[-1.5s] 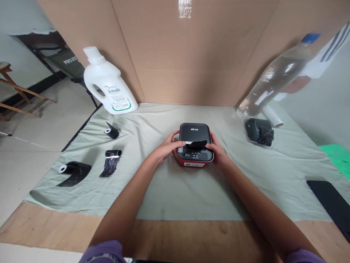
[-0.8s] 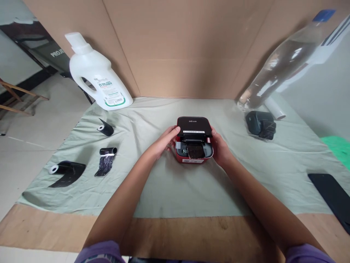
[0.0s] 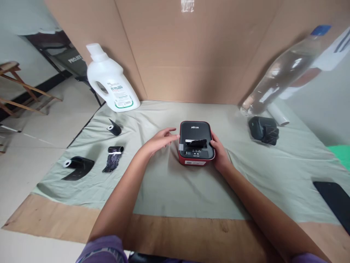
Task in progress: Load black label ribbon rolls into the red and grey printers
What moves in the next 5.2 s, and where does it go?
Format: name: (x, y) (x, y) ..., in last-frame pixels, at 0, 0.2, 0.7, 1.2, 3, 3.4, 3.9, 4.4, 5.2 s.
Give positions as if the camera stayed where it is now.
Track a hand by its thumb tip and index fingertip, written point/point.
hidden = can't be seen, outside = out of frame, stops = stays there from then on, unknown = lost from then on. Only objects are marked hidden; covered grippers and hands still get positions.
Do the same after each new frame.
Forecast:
red and black label printer: (196, 143) (196, 143) (196, 143) (197, 142) (120, 119) stops
small dark grey printer: (262, 130) (262, 130) (262, 130) (262, 130) (262, 130) (257, 125) (257, 130) (196, 145) (198, 151)
black ribbon roll with white core: (114, 129) (114, 129) (103, 135) (90, 163) hidden (93, 164) stops
left hand: (179, 135)/(177, 130) (152, 128)/(148, 124) (106, 136)/(103, 132) (94, 156)/(91, 152) unknown
right hand: (210, 140)/(206, 127) (212, 141)/(207, 129) (212, 140)/(208, 129) (214, 141)/(207, 130) (127, 127)/(133, 112) (246, 130)/(251, 123) (246, 129)/(260, 120) (188, 146)/(200, 135) (207, 143)/(205, 135)

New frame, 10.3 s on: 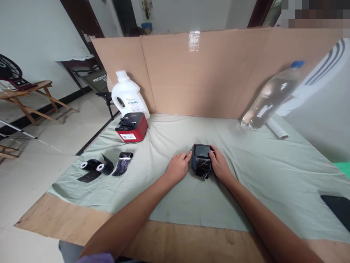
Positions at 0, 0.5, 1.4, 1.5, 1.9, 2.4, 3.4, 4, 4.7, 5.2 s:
black ribbon roll with crinkled end: (203, 169) (203, 169) (203, 169) (203, 169) (203, 169) (203, 169) (201, 157) (179, 139) (52, 177) (74, 170)
left hand: (186, 162)/(191, 152) (186, 163)/(191, 153) (186, 164)/(192, 151) (186, 164)/(191, 151) (187, 161)/(190, 148) (187, 155)/(190, 144) (197, 152)/(200, 150) (176, 141)/(177, 130) (44, 176)/(46, 183) (74, 172)/(59, 165)

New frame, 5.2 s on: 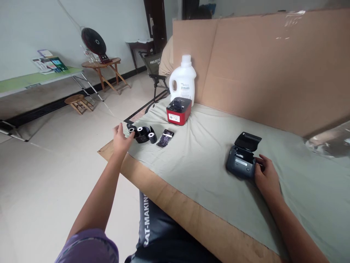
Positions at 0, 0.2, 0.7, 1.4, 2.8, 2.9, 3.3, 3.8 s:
black ribbon roll with white core: (142, 134) (142, 134) (140, 130) (234, 155) (242, 170) (241, 170) (243, 175) (244, 177)
left hand: (135, 132)/(126, 124) (139, 129)/(137, 126) (139, 128)/(139, 124) (233, 155)/(227, 150) (241, 183)/(238, 164) (242, 184)/(240, 168) (242, 185)/(246, 183) (242, 186)/(246, 186)
right hand: (257, 163)/(258, 154) (257, 163)/(258, 153) (261, 162)/(265, 154) (232, 151)/(229, 149) (253, 143)/(253, 139) (255, 142)/(255, 137) (251, 158)/(247, 155) (245, 156)/(243, 148)

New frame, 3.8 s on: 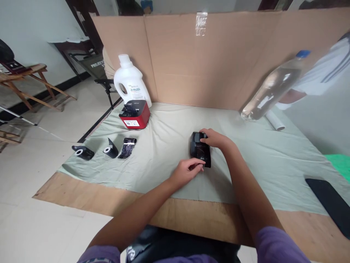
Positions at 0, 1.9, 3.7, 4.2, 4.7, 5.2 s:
red and black label printer: (135, 115) (135, 115) (141, 115) (199, 133) (199, 135) (199, 136)
small dark grey printer: (200, 147) (257, 131) (262, 130) stops
left hand: (201, 165)/(205, 164) (257, 123)/(250, 125) (130, 115)/(134, 113) (191, 139)/(185, 126) (191, 141)/(185, 128) (192, 142)/(190, 136)

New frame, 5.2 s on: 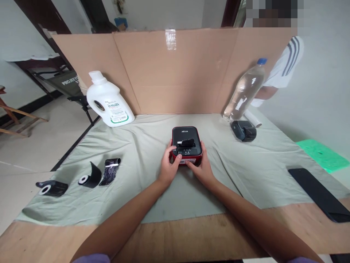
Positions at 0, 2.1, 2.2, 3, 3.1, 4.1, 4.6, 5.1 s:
black smartphone: (318, 193) hidden hidden (112, 207) (109, 218) hidden hidden (317, 192)
left hand: (179, 154)/(177, 147) (177, 181)/(176, 172) (181, 200)/(183, 191) (124, 191)/(107, 183) (122, 202)/(104, 192) (191, 215)/(192, 212) (189, 218)/(191, 217) (169, 206)/(172, 206)

